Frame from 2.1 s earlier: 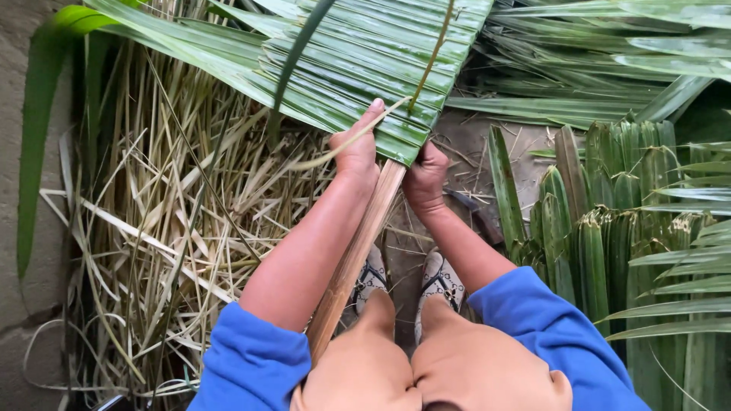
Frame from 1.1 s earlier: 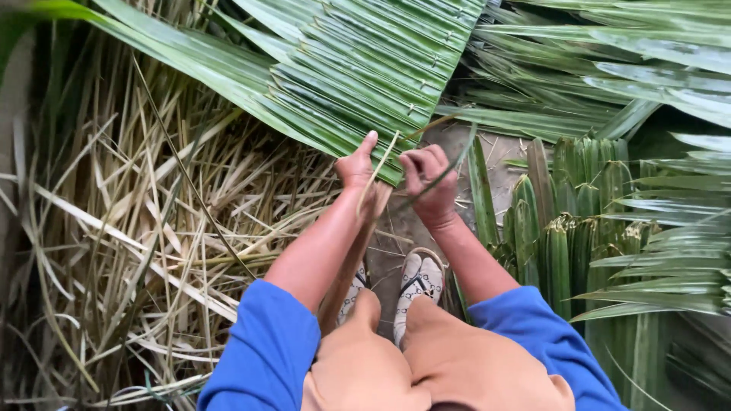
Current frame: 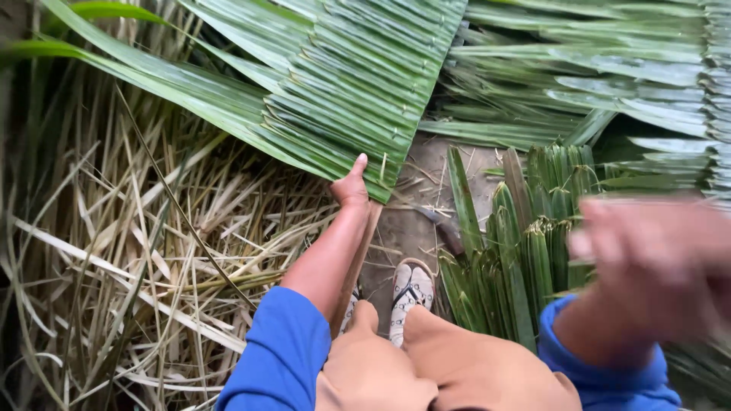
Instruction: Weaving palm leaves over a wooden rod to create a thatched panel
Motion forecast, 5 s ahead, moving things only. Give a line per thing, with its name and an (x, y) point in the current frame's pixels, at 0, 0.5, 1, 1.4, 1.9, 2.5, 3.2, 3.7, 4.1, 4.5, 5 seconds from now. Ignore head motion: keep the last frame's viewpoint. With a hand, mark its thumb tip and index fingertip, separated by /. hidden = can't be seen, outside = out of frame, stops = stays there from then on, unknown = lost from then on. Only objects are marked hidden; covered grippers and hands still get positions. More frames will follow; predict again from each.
palm thatch panel on wooden rod: (363, 86) (364, 97) (364, 98) (364, 100) (373, 91) (371, 104) (368, 104) (369, 112) (372, 101) (364, 109) (363, 113)
thin stitching strip: (417, 209) (451, 179) (434, 153) (434, 165) (436, 159) (436, 163) (401, 211) (440, 166) (474, 165) (418, 183) (357, 196)
left hand: (361, 161)/(351, 160) (364, 156)/(356, 165) (366, 146)/(356, 160) (365, 163)/(351, 183) (375, 173)/(362, 141) (375, 206)/(370, 143) (378, 205)/(379, 152) (372, 190)/(372, 193) (394, 177)/(404, 173) (382, 171)/(377, 184) (367, 151)/(357, 168)
right hand: (650, 253)/(650, 243) (427, 103)/(425, 100) (404, 158)/(405, 149) (382, 191)/(386, 184) (384, 183)/(381, 178) (386, 182)/(384, 182) (362, 251)/(357, 223) (393, 205)/(383, 217) (426, 179)/(400, 196) (386, 220)/(377, 237) (373, 243)/(386, 260)

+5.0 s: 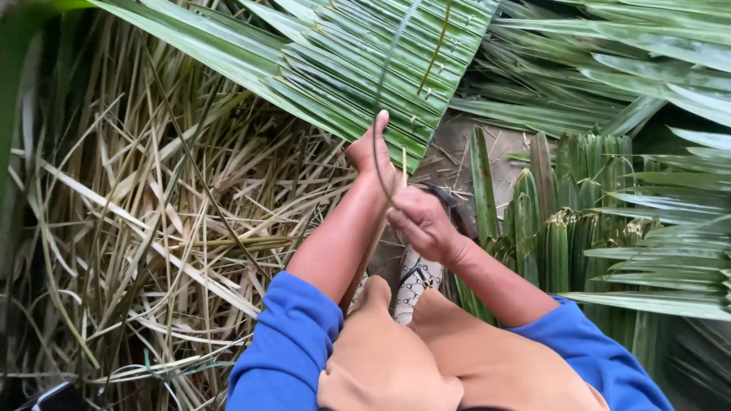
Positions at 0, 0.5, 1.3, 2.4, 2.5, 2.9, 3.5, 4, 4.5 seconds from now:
palm thatch panel on wooden rod: (383, 69) (376, 70) (373, 69) (381, 61) (378, 61) (377, 51) (393, 21) (425, 16) (417, 22)
thin stitching strip: (377, 154) (349, 215) (383, 198) (520, 128) (522, 118) (428, 77) (473, 47) stops
left hand: (385, 111)/(372, 131) (379, 99)/(362, 124) (376, 98)/(356, 127) (375, 104)/(365, 124) (376, 103)/(367, 121) (374, 106)/(366, 124) (368, 270)/(355, 244) (399, 218)/(385, 198) (342, 287)/(332, 280)
right hand: (391, 207)/(402, 227) (379, 284)/(407, 302) (374, 227)/(392, 248) (408, 108)/(418, 108) (401, 103)/(416, 105) (403, 108)/(420, 105) (422, 124)/(418, 116) (424, 159)/(410, 170) (379, 222)/(366, 223)

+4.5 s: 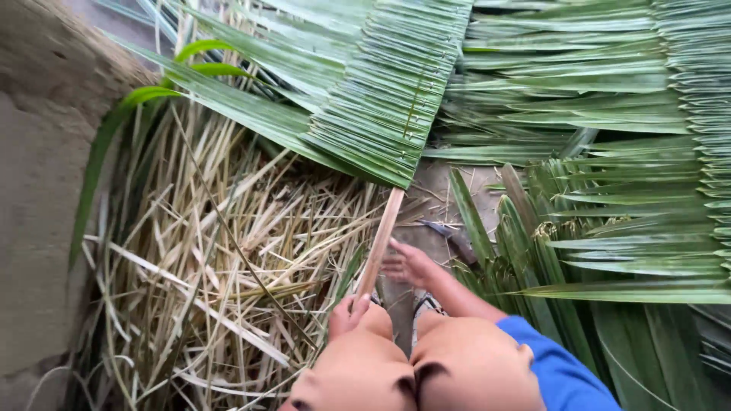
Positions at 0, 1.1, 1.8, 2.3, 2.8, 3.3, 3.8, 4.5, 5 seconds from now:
palm thatch panel on wooden rod: (391, 91) (413, 78) (420, 143) stops
long green palm leaves: hidden hidden hidden hidden hidden (501, 325) (488, 303) (482, 318) (468, 286)
left hand: (370, 302)/(362, 301) (395, 302)/(392, 291) (362, 343)/(374, 326) unknown
right hand: (393, 239)/(385, 246) (410, 249)/(410, 225) (427, 277)/(429, 261) (445, 314)/(446, 315) (534, 325)/(531, 314) (540, 315)/(542, 309) (502, 344)/(504, 330) (524, 333)/(530, 327) (484, 277)/(489, 276)

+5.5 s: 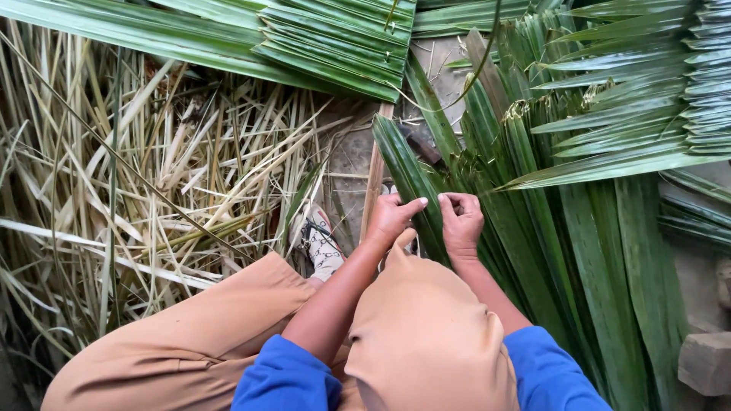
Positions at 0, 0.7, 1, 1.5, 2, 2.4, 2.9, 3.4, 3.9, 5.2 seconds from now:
long green palm leaves: (425, 205) (425, 208) (431, 151) (417, 134) (414, 134) (415, 135) (412, 135) (411, 136) (414, 137) (342, 100)
left hand: (427, 205)/(423, 208) (395, 178)/(390, 179) (363, 136)/(360, 143) (354, 119)/(349, 127) (354, 116)/(349, 122) (356, 122)/(352, 128) (382, 127)/(375, 134) (382, 132)/(374, 135) (383, 131)/(374, 140) (332, 69)/(323, 103)
right hand: (440, 199)/(444, 198) (438, 216)/(439, 192) (429, 150)/(424, 129) (408, 124)/(411, 110) (409, 125)/(410, 111) (410, 124)/(411, 111) (410, 126)/(410, 113) (408, 125)/(410, 113) (410, 126)/(421, 112) (403, 98)/(404, 95)

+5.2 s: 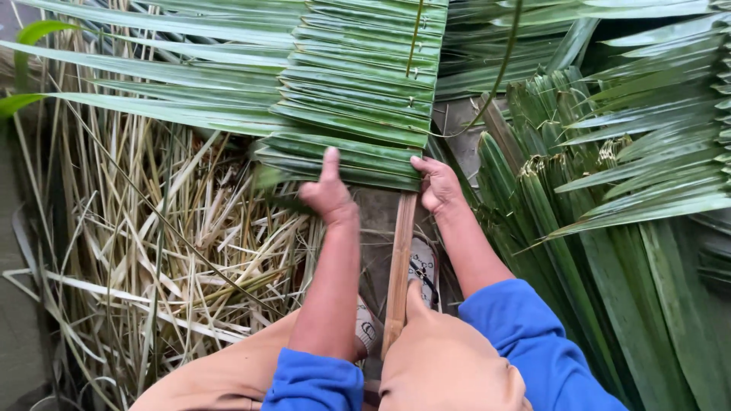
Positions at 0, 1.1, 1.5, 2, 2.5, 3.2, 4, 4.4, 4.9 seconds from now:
palm thatch panel on wooden rod: (360, 71) (360, 71) (360, 86) (349, 87) (355, 81) (345, 91) (346, 83) stops
thin stitching strip: (493, 91) (493, 91) (493, 91) (493, 91) (427, 131) (386, 247) (317, 205) (325, 191) (370, 171)
long green palm leaves: (354, 163) (346, 170) (343, 163) (336, 156) (339, 153) (332, 152) (334, 149) (330, 149) (328, 141)
left hand: (339, 145)/(334, 172) (351, 159)/(349, 176) (379, 151)/(368, 163) (380, 145)/(368, 156) (379, 143)/(379, 154) (378, 142)/(370, 154) (378, 144)/(374, 158) (375, 142)/(369, 155) (374, 127)/(368, 143)
right hand: (412, 158)/(413, 153) (422, 157)/(423, 155) (415, 158)/(420, 159) (407, 160)/(413, 158) (402, 75)/(405, 70) (405, 136)/(405, 134) (393, 146)/(396, 145) (406, 141)/(405, 138) (403, 167)/(406, 152)

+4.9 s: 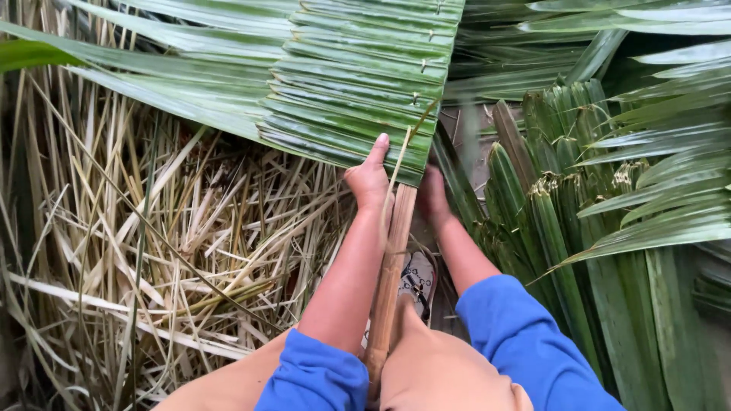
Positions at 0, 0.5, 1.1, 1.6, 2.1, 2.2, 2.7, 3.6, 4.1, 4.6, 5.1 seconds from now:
palm thatch panel on wooden rod: (363, 86) (362, 93) (361, 93) (360, 96) (359, 99) (357, 94) (358, 99) (361, 105) (363, 102) stops
thin stitching strip: (391, 194) (390, 210) (415, 227) (401, 230) (383, 234) (398, 247) (400, 195) (394, 193) (389, 212) (401, 191) (382, 177)
long green palm leaves: (337, 146) (337, 149) (337, 145) (336, 150) (334, 155) (332, 153) (334, 158) stops
left hand: (388, 136)/(379, 151) (387, 134)/(380, 150) (387, 137)/(380, 150) (386, 140)/(378, 154) (382, 146)/(375, 160) (382, 147)/(376, 161) (378, 147)/(373, 160) (384, 146)/(377, 160) (384, 149)/(377, 160) (384, 146)/(379, 159) (383, 153)/(378, 166)
right hand: (411, 177)/(416, 161) (410, 174)/(414, 168) (405, 176)/(413, 164) (422, 169)/(426, 159) (407, 164)/(413, 154) (402, 165)/(408, 159) (419, 182)/(418, 186) (403, 118)/(402, 115) (409, 173)/(408, 164) (408, 180)/(412, 184) (399, 172)/(401, 175)

